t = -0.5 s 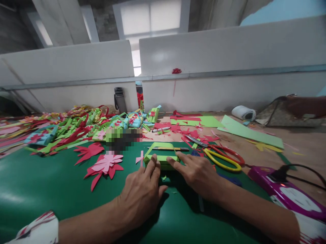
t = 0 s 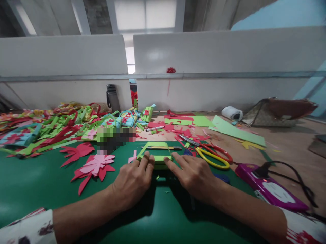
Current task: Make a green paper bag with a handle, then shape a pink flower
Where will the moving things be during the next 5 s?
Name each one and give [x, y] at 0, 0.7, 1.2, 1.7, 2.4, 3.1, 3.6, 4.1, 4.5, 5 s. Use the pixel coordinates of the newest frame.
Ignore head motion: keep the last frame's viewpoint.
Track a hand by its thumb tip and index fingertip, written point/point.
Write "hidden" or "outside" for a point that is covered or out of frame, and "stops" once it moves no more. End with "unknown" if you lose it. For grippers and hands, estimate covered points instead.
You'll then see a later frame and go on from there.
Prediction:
green paper bag with handle: [158, 160] [158, 160] [156, 159] [157, 159] [161, 159] [159, 145] [155, 145] stops
left hand: [142, 169]/[152, 160] [143, 169]/[152, 161] [154, 174]/[155, 160] [149, 172]/[151, 158] [151, 168]/[156, 152] [153, 153]/[158, 140] [136, 140]/[141, 135] [95, 165]/[97, 165] [91, 175]/[106, 167] [90, 170]/[89, 168]
right hand: [176, 166]/[165, 160] [171, 176]/[169, 159] [168, 173]/[166, 158] [169, 167]/[166, 162] [167, 153]/[163, 136] [173, 146]/[174, 130] [172, 155]/[167, 139] [153, 178]/[144, 170] [148, 183]/[141, 182] [151, 181]/[143, 178]

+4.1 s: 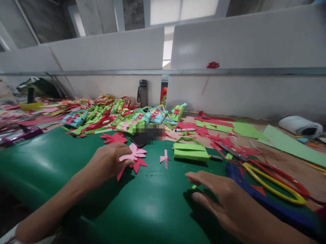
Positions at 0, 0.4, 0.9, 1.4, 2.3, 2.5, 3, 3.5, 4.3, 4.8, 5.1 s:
pink paper flower cutout: [133, 155] [132, 153] [132, 152] [132, 151] [202, 170] [208, 176] [211, 179] [208, 172] [173, 162] [157, 158] [158, 157]
pink paper flower cutout: hidden hidden hidden hidden [192, 169] [198, 175] [197, 175] [150, 161] [138, 144] stops
left hand: [133, 159]/[133, 159] [127, 167]/[140, 163] [126, 161]/[125, 159] [125, 157]/[125, 163] [191, 156]/[184, 160] [195, 157]/[191, 162] [208, 164]/[203, 164] [163, 151]/[160, 155] [141, 130]/[142, 134] [148, 140]/[150, 143] [161, 145]/[157, 150]
right hand: [195, 191]/[183, 178] [188, 194]/[179, 189] [190, 192]/[180, 186] [190, 189]/[180, 185] [212, 162]/[208, 162] [213, 168]/[216, 172] [211, 172]/[215, 176] [212, 167]/[214, 167] [180, 162]/[180, 159] [161, 154]/[163, 152] [162, 153]/[164, 152]

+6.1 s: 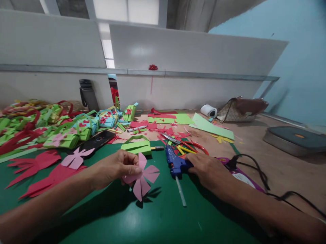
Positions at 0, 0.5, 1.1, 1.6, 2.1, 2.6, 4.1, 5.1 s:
pink paper flower cutout: [141, 176] [138, 176] [143, 174] [144, 180] [146, 171] [148, 166] [147, 174] [152, 173]
blue hot glue gun: [178, 164] [174, 143] [177, 139] [182, 142] stops
left hand: [144, 171]/[134, 176] [143, 171]/[133, 177] [146, 166]/[137, 174] [149, 170]/[140, 178] [146, 158]/[144, 165] [149, 164]/[146, 168] [149, 170]/[146, 178] [157, 168]/[153, 177]
right hand: [189, 168]/[184, 165] [186, 145]/[182, 143] [181, 149]/[181, 148] [152, 162]/[151, 164] [153, 167]/[156, 170] [157, 163]/[157, 168] [158, 166]/[156, 170] [153, 171]/[153, 173]

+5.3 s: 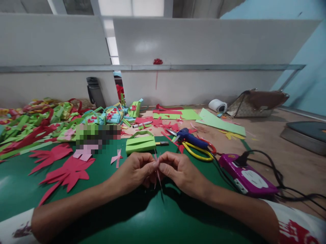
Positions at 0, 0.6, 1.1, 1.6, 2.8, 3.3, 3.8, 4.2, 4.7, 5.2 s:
left hand: [164, 163]/[157, 174] [163, 163]/[157, 174] [161, 163]/[156, 172] [161, 165]/[155, 172] [158, 167]/[157, 174] [162, 171]/[159, 175] [161, 172]/[158, 176] [160, 172]/[158, 176] [160, 170]/[157, 177] [159, 166]/[158, 175]
right hand: [157, 165]/[157, 168] [157, 165]/[156, 174] [158, 164]/[159, 170] [155, 171]/[158, 168] [158, 167]/[157, 174] [157, 166]/[160, 174] [157, 168]/[161, 176] [156, 170]/[160, 176] stops

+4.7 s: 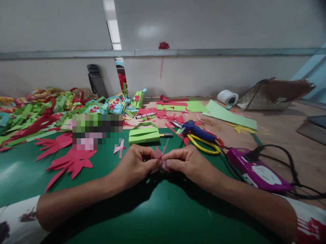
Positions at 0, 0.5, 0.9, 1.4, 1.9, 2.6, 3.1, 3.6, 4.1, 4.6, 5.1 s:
left hand: [165, 162]/[161, 169] [163, 158]/[162, 167] [163, 159]/[161, 167] [162, 158]/[161, 166] [162, 158]/[161, 166] [162, 155]/[160, 163] [165, 157]/[161, 170] [167, 162]/[162, 168] [164, 161]/[162, 173] [166, 162]/[161, 174] [167, 164]/[161, 179]
right hand: [163, 164]/[160, 169] [162, 163]/[163, 169] [162, 164]/[162, 172] [162, 165]/[161, 172] [164, 166]/[162, 174] [163, 170]/[161, 170] [167, 159]/[167, 166] [171, 151]/[168, 155] [172, 152]/[170, 156] [167, 158]/[166, 166] [165, 165]/[161, 172]

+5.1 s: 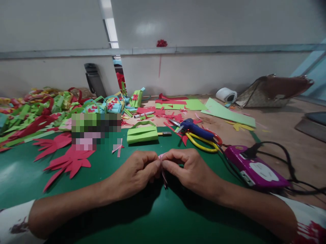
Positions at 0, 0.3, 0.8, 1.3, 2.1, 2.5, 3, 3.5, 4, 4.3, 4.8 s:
left hand: [164, 162]/[159, 177] [166, 162]/[160, 177] [162, 163]/[159, 178] [163, 164]/[159, 180] [161, 168]/[162, 179] [164, 166]/[163, 181] [164, 167]/[164, 184] [165, 166]/[163, 183] [164, 164]/[159, 179] stops
right hand: [163, 163]/[158, 170] [165, 161]/[161, 172] [165, 163]/[163, 180] [167, 166]/[161, 178] [165, 166]/[162, 177] [164, 165]/[164, 178] [164, 165]/[163, 180] [165, 168]/[164, 179] [165, 174]/[161, 175] [166, 171]/[161, 176] [166, 170]/[159, 179]

